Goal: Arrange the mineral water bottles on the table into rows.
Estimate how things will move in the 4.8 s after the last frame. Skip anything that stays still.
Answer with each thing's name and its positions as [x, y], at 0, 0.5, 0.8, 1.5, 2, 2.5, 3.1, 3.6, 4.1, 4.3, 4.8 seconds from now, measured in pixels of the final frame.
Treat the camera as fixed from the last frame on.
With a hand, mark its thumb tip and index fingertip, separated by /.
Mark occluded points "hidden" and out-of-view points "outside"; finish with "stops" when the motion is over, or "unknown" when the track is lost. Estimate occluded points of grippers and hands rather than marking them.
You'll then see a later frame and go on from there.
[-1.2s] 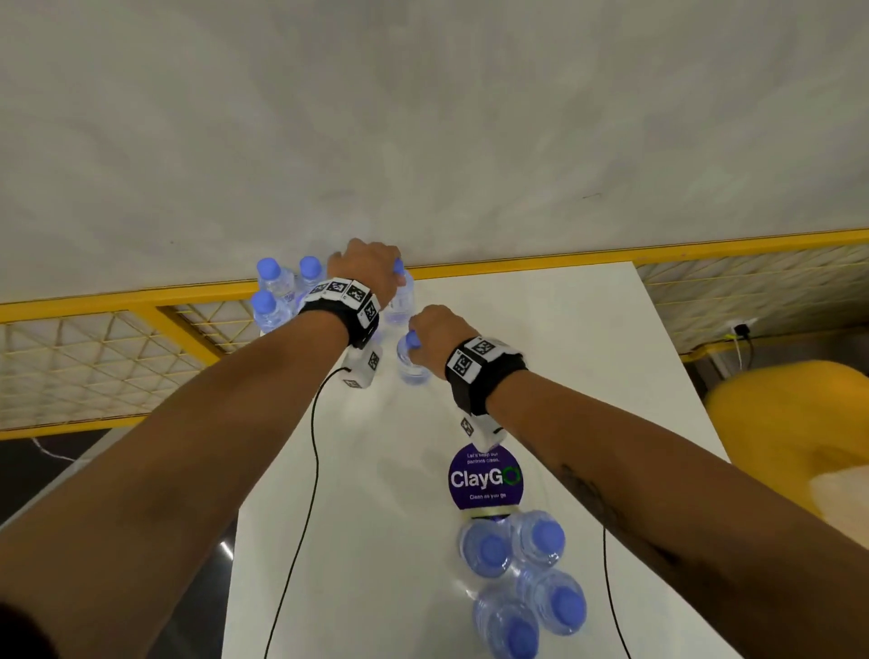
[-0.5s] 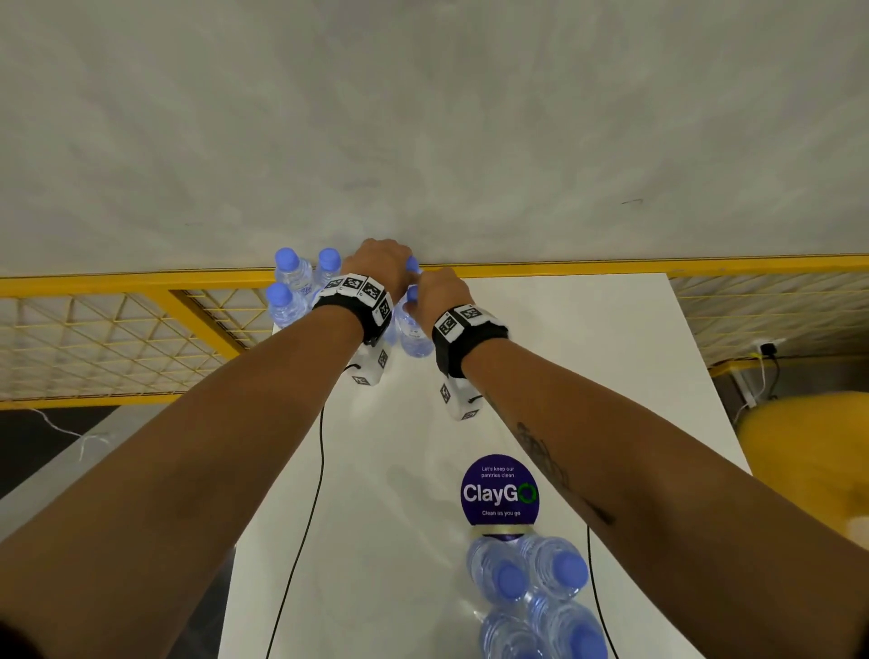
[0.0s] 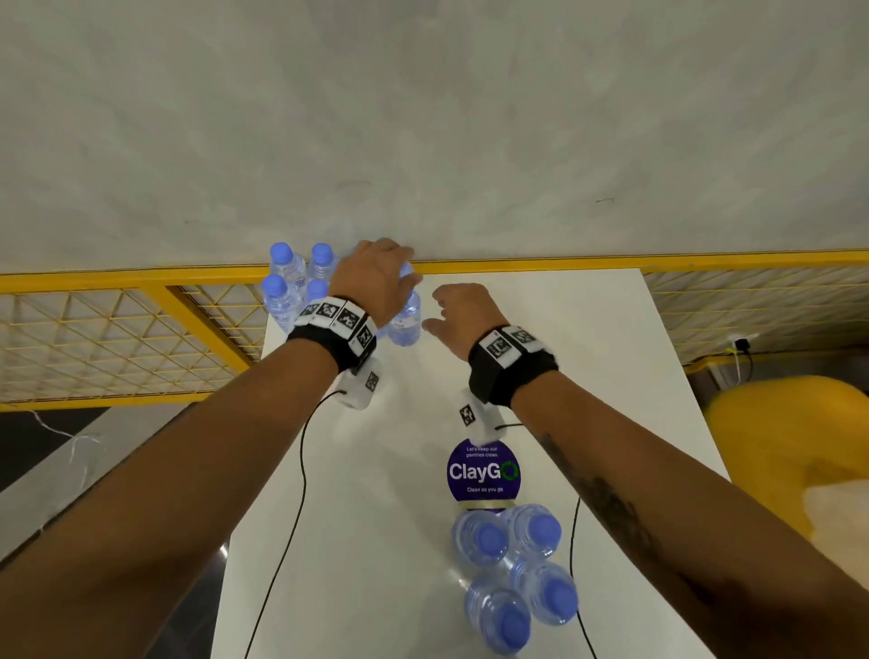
clear water bottle with blue cap: [481, 537] [481, 537] [489, 542] [474, 423] [448, 288] [432, 279] [440, 283] stops
clear water bottle with blue cap: [498, 614] [498, 614] [486, 614] [470, 514] [461, 356] [437, 321] stops
clear water bottle with blue cap: [532, 530] [532, 530] [532, 530] [532, 530] [532, 530] [532, 530] [532, 530] [532, 530] [542, 529] [540, 497] [492, 289]
left hand: [414, 275]/[407, 257] [488, 498]/[495, 488] [497, 577]/[501, 538] [477, 417]/[475, 397] [452, 270]/[448, 258] [427, 270]/[428, 271] [440, 281]/[443, 258] [538, 508]/[556, 495] [532, 540]/[546, 520] [549, 487]/[545, 463] [498, 273]/[487, 258]
right hand: [425, 320]/[439, 298] [499, 542]/[500, 538] [504, 636]/[496, 611] [493, 518]/[498, 513] [463, 342]/[470, 336] [443, 299]/[440, 287] [456, 330]/[465, 297] [558, 549]/[556, 530] [556, 608]/[547, 580] [557, 600]/[551, 579] [553, 598]/[546, 576]

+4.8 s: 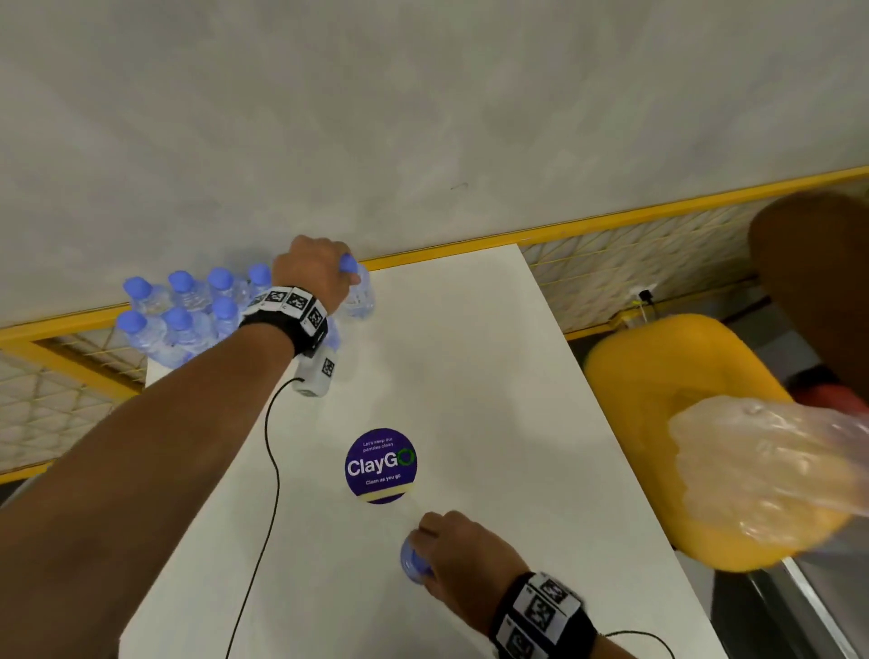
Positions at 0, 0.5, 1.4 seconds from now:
clear water bottle with blue cap: [356, 288] [347, 301] [338, 300]
left hand: [353, 272]/[344, 260] [341, 284]/[332, 275] unknown

